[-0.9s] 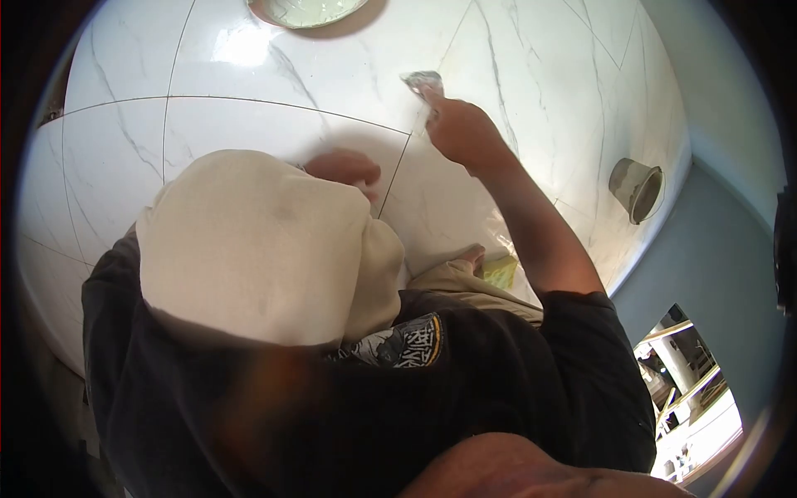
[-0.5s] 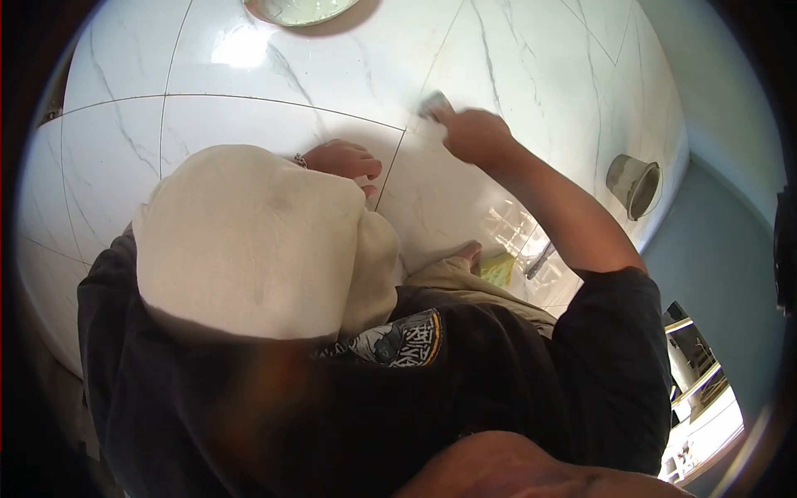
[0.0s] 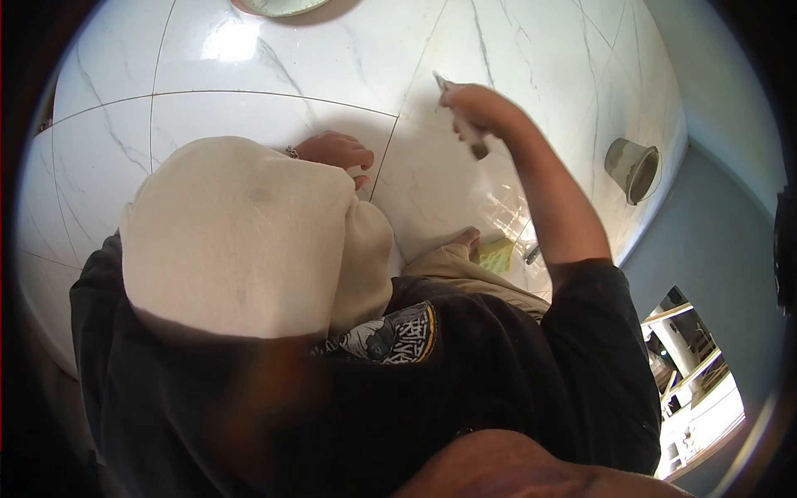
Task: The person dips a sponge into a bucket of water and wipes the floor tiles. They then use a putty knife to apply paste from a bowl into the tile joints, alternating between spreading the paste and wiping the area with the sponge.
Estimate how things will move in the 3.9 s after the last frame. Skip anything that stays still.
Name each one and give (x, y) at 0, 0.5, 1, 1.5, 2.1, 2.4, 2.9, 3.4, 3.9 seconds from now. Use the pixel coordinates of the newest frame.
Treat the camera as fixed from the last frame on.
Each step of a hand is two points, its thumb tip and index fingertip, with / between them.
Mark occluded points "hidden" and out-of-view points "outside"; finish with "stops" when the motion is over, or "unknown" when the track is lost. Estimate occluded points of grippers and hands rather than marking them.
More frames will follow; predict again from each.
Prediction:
metal putty knife: (460, 115) (470, 153) (445, 179) (445, 105) (418, 111) (347, 71) (353, 55) (351, 41) (353, 40)
yellow-green sponge: (496, 254) (496, 254) (496, 254) (496, 254) (496, 254) (496, 254) (492, 272) (492, 201) (475, 220)
left hand: (361, 180)/(359, 168) (357, 184)/(356, 172) (364, 158)/(359, 147) (365, 120)/(353, 120) (389, 142)/(395, 138) (353, 111)/(364, 98) (348, 90)/(353, 74) (354, 73)/(349, 58) (349, 77)/(347, 61)
right hand: (440, 102)/(442, 99) (452, 142)/(446, 129) (435, 168)/(414, 163) (427, 85)/(429, 102) (418, 108)/(442, 73) (460, 167)/(467, 160) (477, 255)/(512, 224) (503, 188)/(504, 188) (485, 212)/(476, 211)

